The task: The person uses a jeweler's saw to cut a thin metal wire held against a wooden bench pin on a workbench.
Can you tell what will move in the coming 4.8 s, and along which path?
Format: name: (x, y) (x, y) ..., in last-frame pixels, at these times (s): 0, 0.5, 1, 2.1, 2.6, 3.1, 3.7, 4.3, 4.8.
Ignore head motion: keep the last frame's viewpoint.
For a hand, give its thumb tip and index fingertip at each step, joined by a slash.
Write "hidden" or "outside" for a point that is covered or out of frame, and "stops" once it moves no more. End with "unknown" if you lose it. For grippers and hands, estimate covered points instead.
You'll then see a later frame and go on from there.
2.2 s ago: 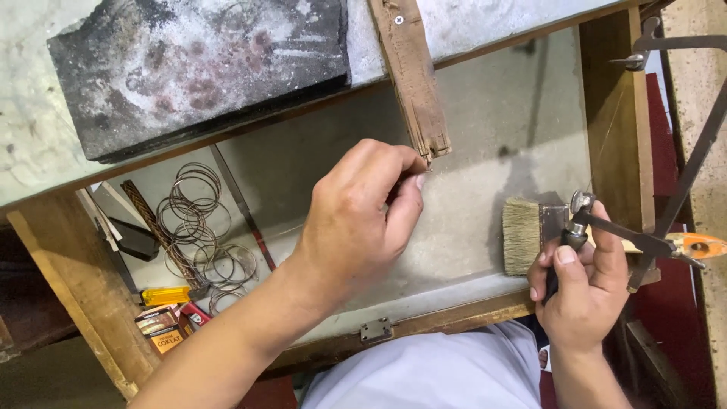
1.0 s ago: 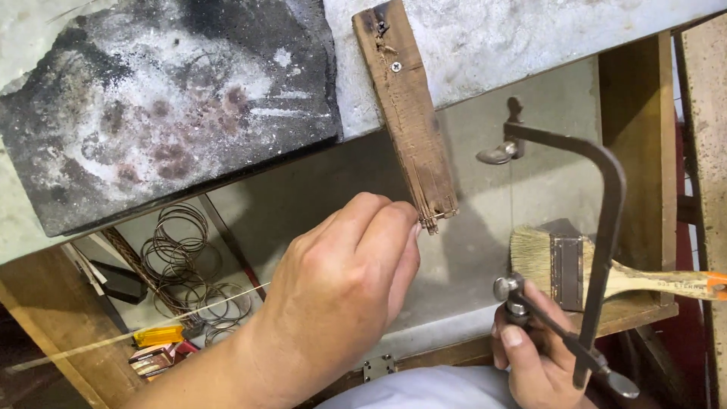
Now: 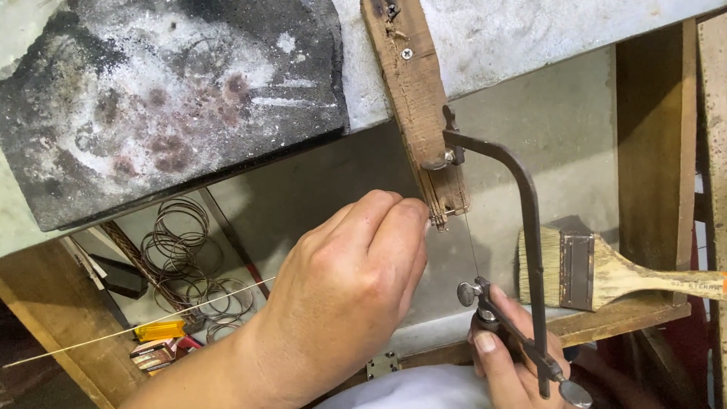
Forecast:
jeweler's saw: (533, 256) (520, 258) (495, 247) (484, 245) (485, 240) (477, 238) (483, 239) (481, 238) (496, 244)
long thin metal wire: (231, 294) (233, 294) (235, 298) (238, 299) (265, 267) (270, 276) stops
left hand: (401, 230)/(409, 240) (404, 233)/(411, 237) (407, 230)/(419, 227) (411, 231)/(417, 228) (421, 226)/(421, 228) (414, 225)/(410, 233) (412, 228)/(413, 232) (413, 226)/(416, 227) (409, 231)/(410, 234)
right hand: (487, 337)/(493, 293) (484, 338)/(495, 293) (480, 327)/(491, 286) (475, 324)/(485, 285) (475, 320)/(487, 281) (475, 320)/(486, 283) (474, 321)/(486, 281) (475, 320)/(484, 283) (480, 326)/(493, 288)

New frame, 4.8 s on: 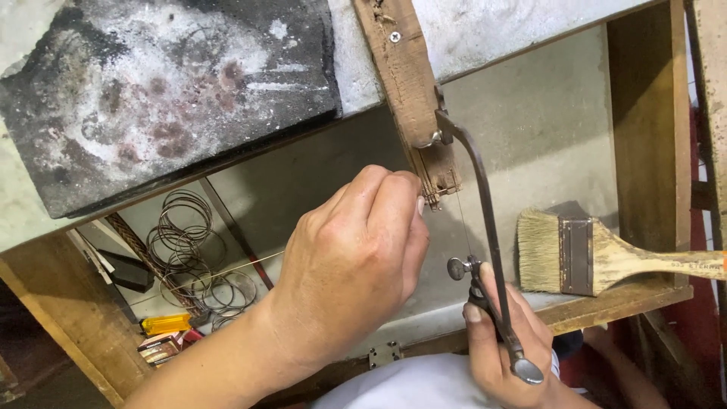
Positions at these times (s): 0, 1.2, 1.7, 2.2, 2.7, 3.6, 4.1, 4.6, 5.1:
jeweler's saw: (491, 227) (486, 183) (499, 194) (506, 191) (512, 177) (704, 198) outside outside outside
long thin metal wire: (269, 257) (269, 262) (267, 264) (265, 262) (258, 270) (269, 263) (316, 276) (341, 282) (358, 246)
left hand: (401, 209)/(401, 211) (404, 208)/(448, 193) (399, 216)/(447, 196) (398, 210)/(434, 184) (406, 223)/(432, 185) (404, 231)/(486, 159) (411, 284)/(418, 268) (468, 230)/(478, 227) (503, 210)/(504, 209)
right hand: (477, 309)/(489, 270) (475, 284)/(485, 236) (481, 301)/(493, 253) (480, 302)/(488, 247) (481, 303)/(488, 247) (565, 292)/(600, 248) (586, 301)/(637, 263) (592, 301)/(646, 265) (590, 299)/(646, 265)

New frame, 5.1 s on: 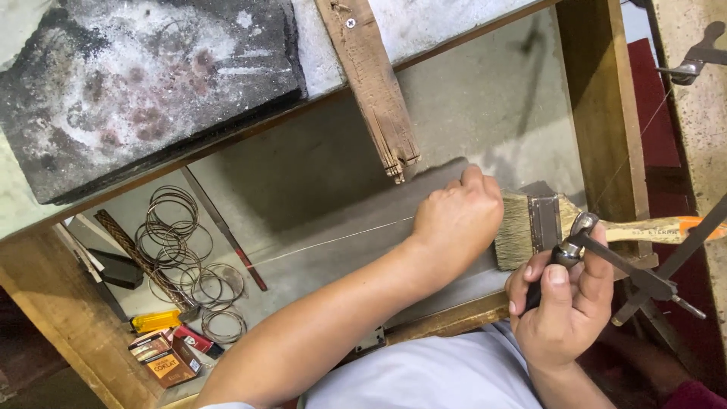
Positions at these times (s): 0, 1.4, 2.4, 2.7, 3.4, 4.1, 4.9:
jeweler's saw: (695, 241) (680, 233) (667, 233) (664, 236) (670, 216) (535, 207) (475, 209)
long thin metal wire: (341, 237) (420, 254) hidden hidden (232, 232) (239, 217) (234, 219)
left hand: (476, 195)/(477, 195) (452, 279)/(454, 263) (380, 242)/(393, 242) (361, 229)/(368, 220) (378, 177)/(382, 171) (376, 171)/(384, 166) (376, 177)/(383, 169)
right hand: (554, 270)/(601, 232) (549, 268)/(594, 229) (545, 265)/(586, 225) (543, 265)/(585, 226) (541, 269)/(581, 225) (476, 301)/(491, 251) (458, 293)/(465, 252)

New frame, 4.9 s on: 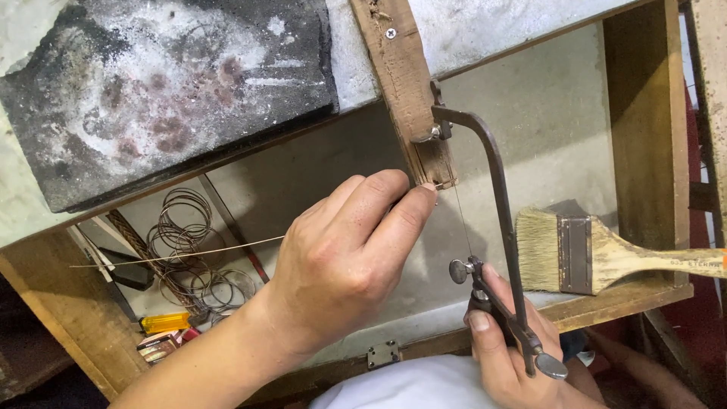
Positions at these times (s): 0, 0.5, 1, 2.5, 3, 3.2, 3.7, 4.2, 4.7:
jeweler's saw: (507, 227) (505, 228) (508, 229) (511, 193) (509, 182) (508, 153) (518, 173) (516, 146) (510, 154)
long thin metal wire: (261, 241) (261, 242) (259, 243) (253, 249) (250, 250) (249, 248) (248, 252) (249, 249) (249, 246)
left hand: (417, 201)/(424, 191) (414, 203)/(423, 190) (413, 204)/(422, 193) (406, 203)/(419, 195) (400, 198)/(413, 203) (404, 200)/(414, 205) (404, 202)/(419, 196) stops
right hand: (484, 316)/(493, 272) (482, 315)/(492, 271) (483, 316)/(491, 270) (482, 299)/(491, 246) (484, 301)/(491, 249) (483, 274)/(492, 217) (484, 294)/(490, 238) (482, 268)/(488, 213) (481, 280)/(490, 226)

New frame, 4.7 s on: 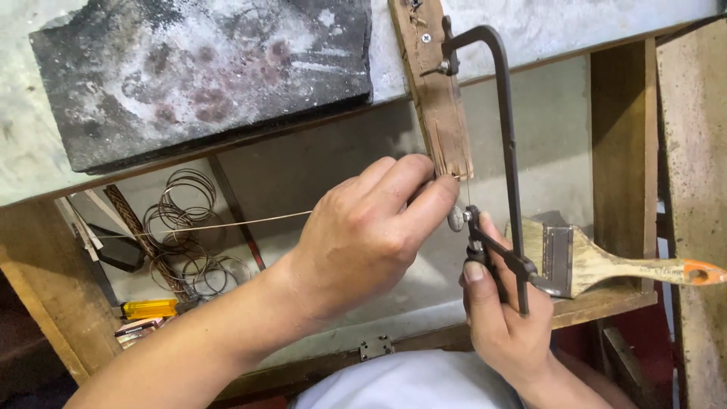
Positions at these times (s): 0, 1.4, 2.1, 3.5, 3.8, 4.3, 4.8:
jeweler's saw: (510, 159) (542, 179) (528, 195) (508, 198) (511, 198) (511, 193) (505, 167)
left hand: (426, 182)/(441, 185) (407, 185)/(438, 170) (413, 187)/(440, 171) (415, 191)/(437, 178) (419, 189)/(439, 176) (425, 188)/(436, 177) (408, 183)/(429, 186)
right hand: (478, 272)/(488, 224) (490, 290)/(500, 239) (481, 299)/(489, 249) (476, 296)/(485, 249) (475, 296)/(486, 249) (475, 291)/(486, 245) (474, 280)/(487, 231)

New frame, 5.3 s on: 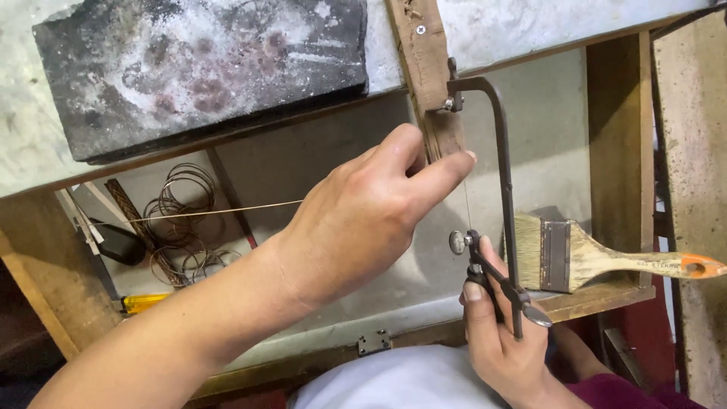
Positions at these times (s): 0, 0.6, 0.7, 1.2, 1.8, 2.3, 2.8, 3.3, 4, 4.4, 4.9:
jeweler's saw: (507, 199) (502, 177) (506, 171) (494, 172) (524, 173) (549, 182) (549, 189) (513, 197) stops
long thin metal wire: (274, 204) (270, 209) (269, 207) (260, 211) (264, 206) (270, 196) (274, 203) (277, 206) (273, 209) stops
left hand: (397, 182)/(459, 157) (397, 184)/(450, 171) (425, 183)/(467, 158) (425, 188)/(466, 155) (402, 176)/(447, 150) (399, 178)/(405, 187) (415, 182)/(435, 174) (410, 180)/(417, 195) (416, 188)/(424, 193) (418, 184)/(421, 195) (414, 182)/(420, 195)
right hand: (475, 292)/(488, 246) (478, 276)/(488, 228) (477, 275)/(489, 228) (471, 265)/(481, 215) (486, 279)/(496, 228) (494, 284)/(506, 235) (492, 291)/(506, 240) (478, 294)/(487, 244) stops

